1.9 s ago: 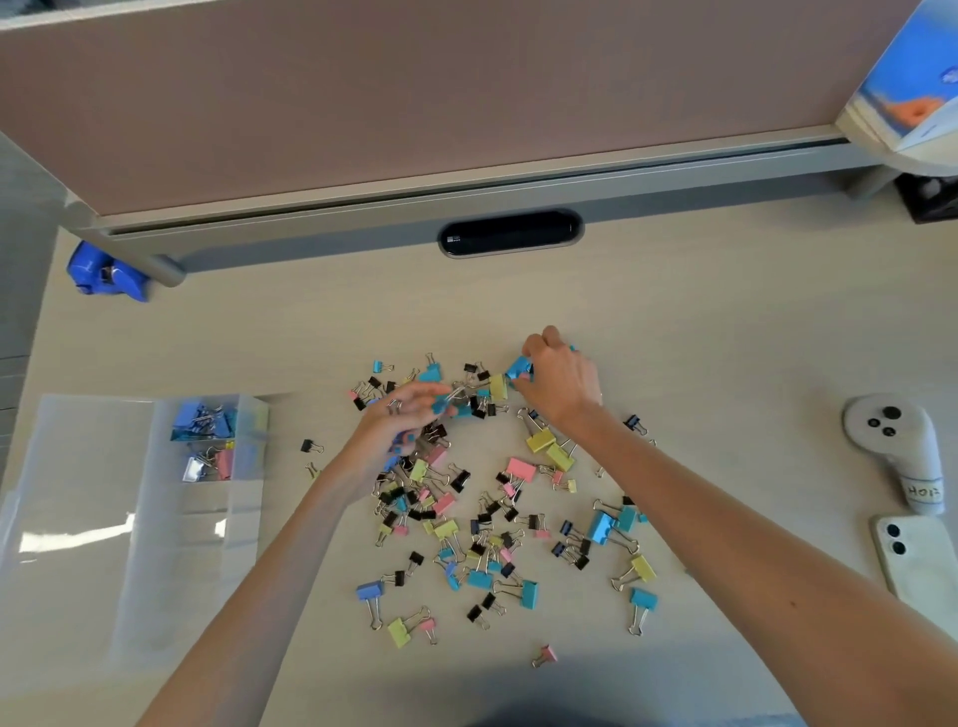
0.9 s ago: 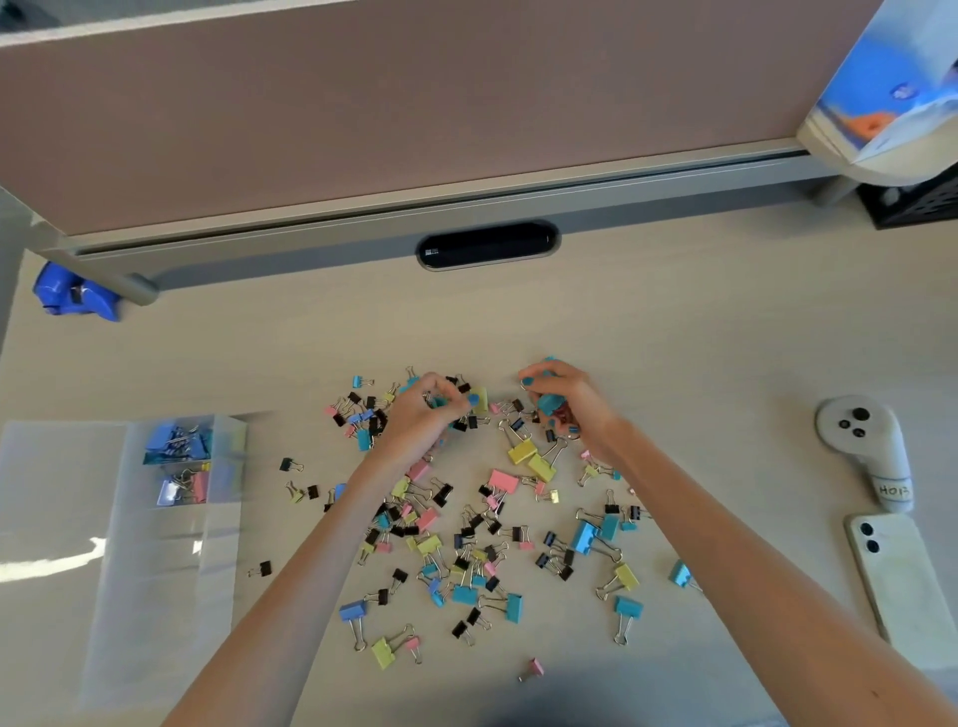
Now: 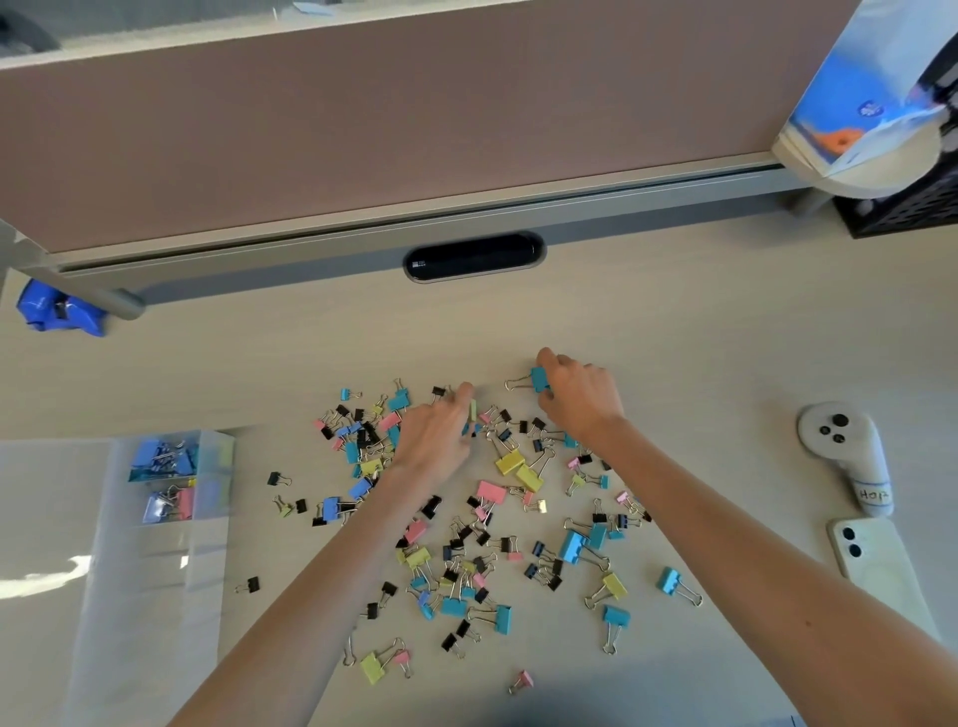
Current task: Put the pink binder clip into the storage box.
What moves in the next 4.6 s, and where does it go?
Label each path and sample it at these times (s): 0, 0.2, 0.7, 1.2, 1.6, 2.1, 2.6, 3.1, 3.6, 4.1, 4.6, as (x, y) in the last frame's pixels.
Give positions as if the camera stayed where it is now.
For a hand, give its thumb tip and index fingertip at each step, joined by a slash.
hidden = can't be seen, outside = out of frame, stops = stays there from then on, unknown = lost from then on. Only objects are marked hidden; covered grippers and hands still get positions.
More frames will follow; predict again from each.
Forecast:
large teal binder clip: hidden hidden (359, 458) hidden hidden hidden hidden (13, 567) (53, 550) (63, 534) (98, 535)
large bright blue binder clip: (539, 381) (537, 387) (461, 434) (283, 505) (175, 537) (180, 537) (147, 528) (146, 535) stops
yellow binder clip: (473, 409) (469, 400) (393, 429) (190, 518) (101, 546) (111, 552) (100, 556) (89, 562) (89, 562) hidden hidden
left hand: (467, 420)/(465, 396) (470, 411)/(466, 386) (388, 443)/(390, 417) (186, 533)/(190, 504) (98, 560)/(110, 539) (107, 567)/(120, 543) (74, 565)/(92, 552) (37, 553)/(42, 563) (54, 548)/(58, 536) (61, 550)/(65, 542) (99, 546)/(96, 543)
right hand: (554, 382)/(549, 361) (544, 392)/(549, 371) (461, 443)/(471, 422) (280, 515)/(291, 484) (163, 546)/(183, 510) (164, 550)/(169, 517) (163, 526)/(147, 519) (159, 531)/(157, 523) (189, 516)/(170, 518) (152, 516)/(125, 527) (190, 501)/(165, 501)

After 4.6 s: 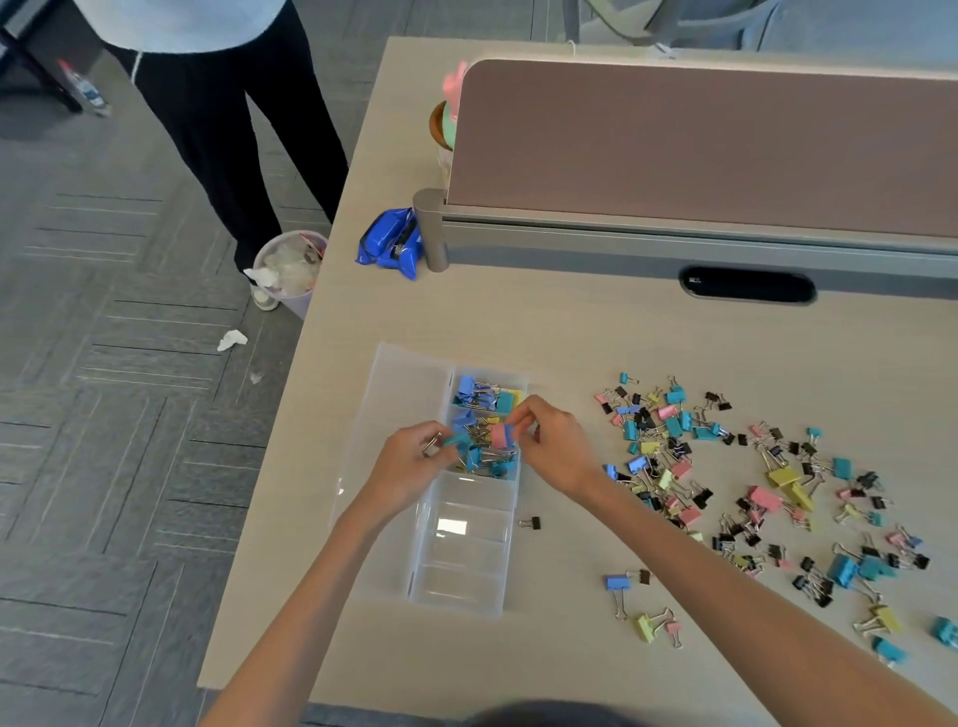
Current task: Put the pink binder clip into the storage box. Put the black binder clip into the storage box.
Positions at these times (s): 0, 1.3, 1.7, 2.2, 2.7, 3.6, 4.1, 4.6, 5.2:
large yellow binder clip: (783, 475) (783, 475) (783, 475) (783, 475) (783, 475) (783, 475) (783, 475) (783, 474) (756, 471)
left hand: (456, 450)/(460, 446) (461, 455)/(457, 432) (477, 442)/(499, 403) (508, 442)/(517, 414) (654, 485)/(658, 468) (779, 504)/(759, 479) (766, 489)/(769, 468) (803, 474)/(805, 474) (768, 481)/(797, 456)
right hand: (529, 433)/(510, 427) (490, 419)/(490, 407) (550, 406)/(536, 403) (574, 421)/(561, 414) (725, 471)/(710, 465) (847, 518)/(814, 488) (815, 504)/(798, 475) (860, 491)/(847, 478) (853, 572)/(878, 559)

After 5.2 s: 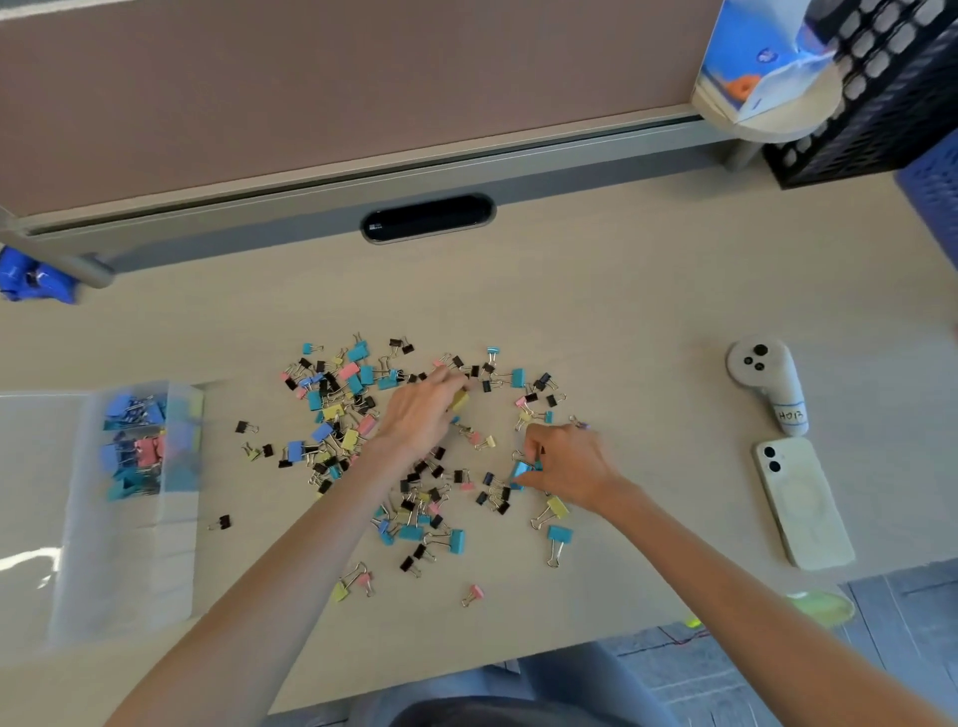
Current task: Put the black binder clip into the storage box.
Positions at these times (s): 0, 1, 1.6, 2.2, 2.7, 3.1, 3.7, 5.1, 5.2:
large yellow binder clip: (458, 402) hidden (438, 499) (331, 509) (176, 497) (87, 492) (88, 490) (78, 490) (66, 492)
large yellow binder clip: hidden (534, 468) (534, 513) (422, 518) (287, 501) hidden hidden hidden (202, 416)
large bright blue binder clip: (522, 472) (515, 456) (524, 500) (404, 511) (254, 488) (171, 471) (140, 437) (133, 420) (130, 419)
left hand: (446, 411)/(471, 380) (436, 462)/(448, 446) (444, 488)/(469, 506) (340, 514)/(367, 552) (178, 497)/(169, 547) (78, 501)/(53, 528) (55, 492)/(58, 505) (39, 495)/(56, 508) (28, 492)/(48, 509)
right hand: (511, 476)/(535, 456) (515, 459)/(511, 465) (529, 516)/(508, 503) (391, 507)/(380, 516) (256, 481)/(235, 498) (172, 465)/(175, 463) (139, 443)/(141, 435) (145, 425)/(151, 421) (142, 425)/(147, 423)

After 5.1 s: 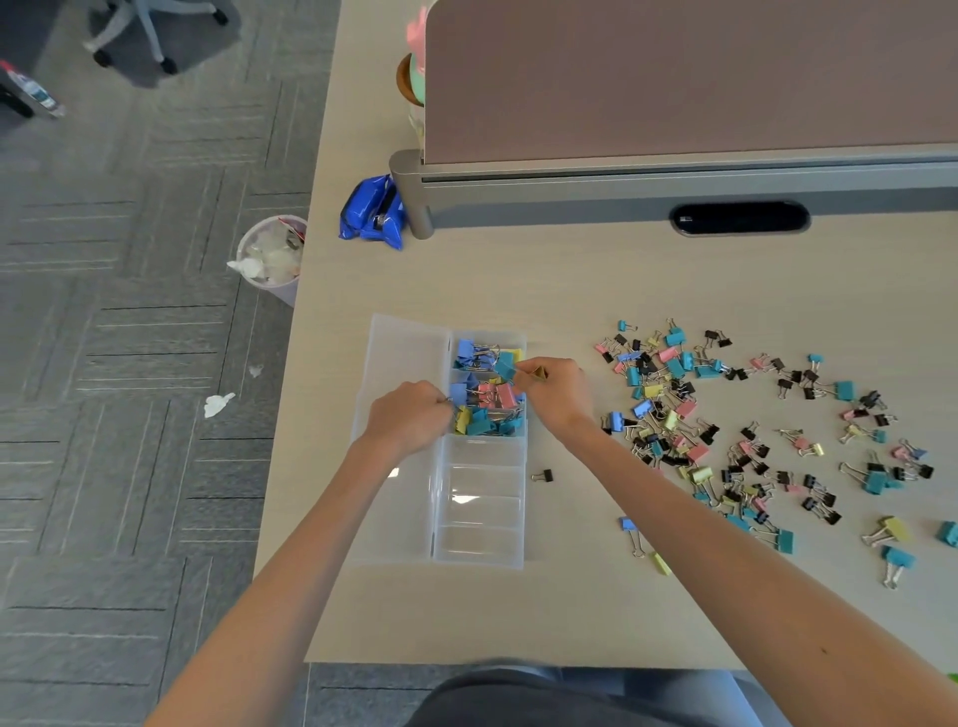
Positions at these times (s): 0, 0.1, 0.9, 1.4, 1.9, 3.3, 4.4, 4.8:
large yellow binder clip: (461, 420) (458, 419) (490, 395) stops
large yellow binder clip: hidden (537, 373) (544, 366) (538, 346) (499, 351) stops
left hand: (439, 417)/(437, 432) (440, 413)/(436, 431) (453, 394)/(470, 410) (467, 375)/(456, 374) (454, 376)/(477, 321) (609, 439)/(628, 431) (642, 422)/(656, 398) (640, 420)/(657, 414)
right hand: (520, 371)/(513, 369) (519, 371)/(510, 370) (545, 370)/(542, 359) (534, 344)/(540, 338) (543, 355)/(532, 347) (701, 435)/(689, 425) (716, 404)/(707, 388) (686, 401)/(696, 386)

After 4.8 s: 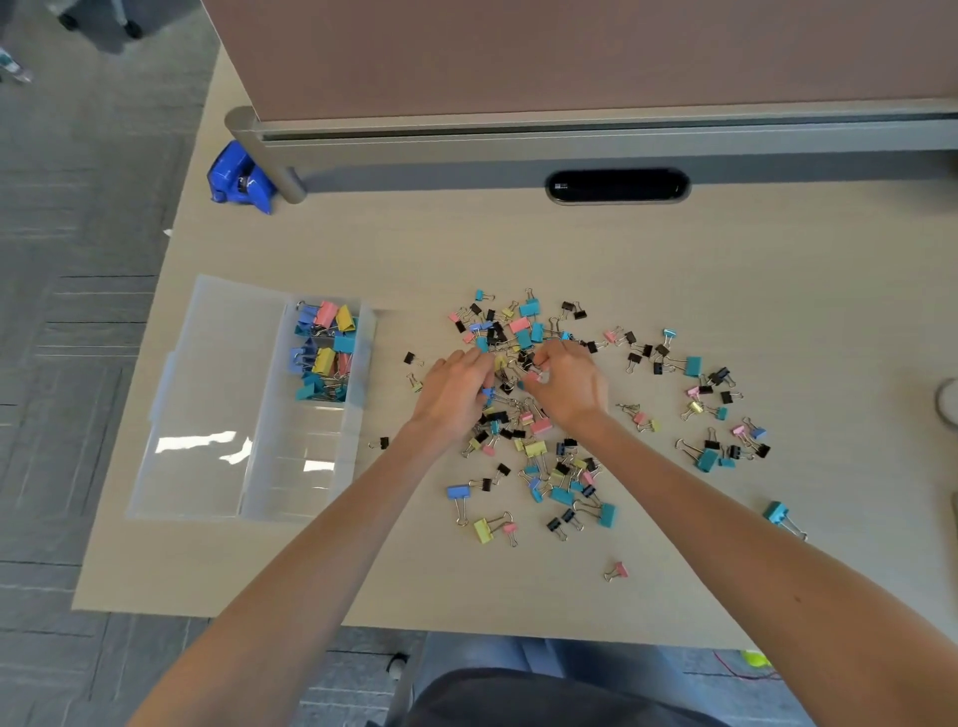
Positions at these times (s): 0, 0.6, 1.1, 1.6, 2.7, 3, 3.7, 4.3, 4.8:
pale yellow binder clip: (534, 448) (534, 448) (534, 448) (534, 448) (534, 448) (534, 448) (534, 448) (530, 449) (561, 434)
periwinkle binder clip: (486, 393) (459, 373) hidden hidden hidden hidden hidden hidden hidden
yellow binder clip: (495, 362) (495, 362) (495, 362) (499, 367) (486, 376) (483, 379) (472, 452) hidden hidden
left hand: (475, 390)/(488, 384) (460, 380)/(475, 374) (488, 357)/(478, 369) (490, 372)/(506, 348) (481, 381)/(487, 373) (488, 385)/(486, 363) (485, 433)/(497, 445) (497, 526)/(473, 508) (488, 518)/(470, 497)
right hand: (525, 372)/(540, 357) (529, 387)/(541, 364) (544, 368)/(545, 372) (549, 405)/(548, 398) (548, 424)/(545, 410) (550, 402)/(552, 397) (553, 428)/(539, 424) (534, 447)/(548, 431) (544, 447)/(543, 446)

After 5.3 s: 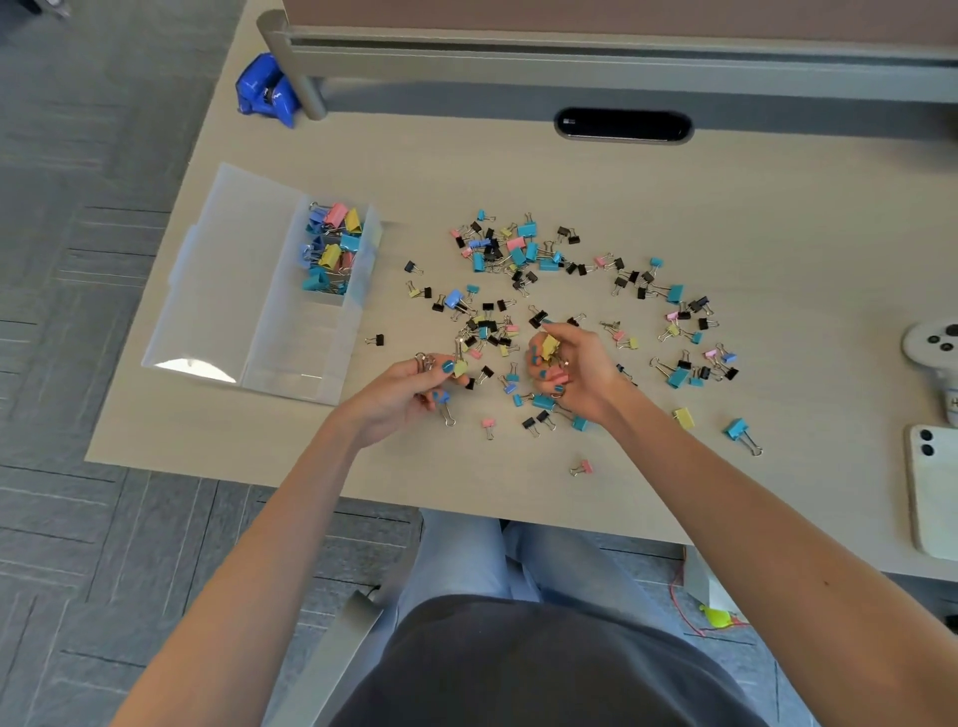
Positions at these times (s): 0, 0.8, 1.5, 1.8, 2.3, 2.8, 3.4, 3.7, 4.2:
periwinkle binder clip: (442, 397) (439, 398) hidden hidden hidden hidden hidden hidden (274, 295)
teal binder clip: (579, 423) (582, 418) (584, 414) (569, 390) (505, 339) (410, 303) (348, 295) (342, 299) (316, 305)
left hand: (450, 372)/(460, 366) (446, 372)/(424, 402) (447, 385)/(428, 410) (468, 362)/(448, 391) (432, 312)/(444, 347) (333, 282)/(350, 303) (282, 286)/(268, 315) (285, 285)/(265, 319) (259, 292)/(272, 291)
right hand: (538, 332)/(539, 354) (554, 414)/(573, 395) (568, 419)/(594, 393) (554, 391)/(577, 378) (489, 337)/(513, 327) (388, 300)/(416, 293) (321, 292)/(350, 282) (317, 298)/(344, 284) (305, 300)/(307, 291)

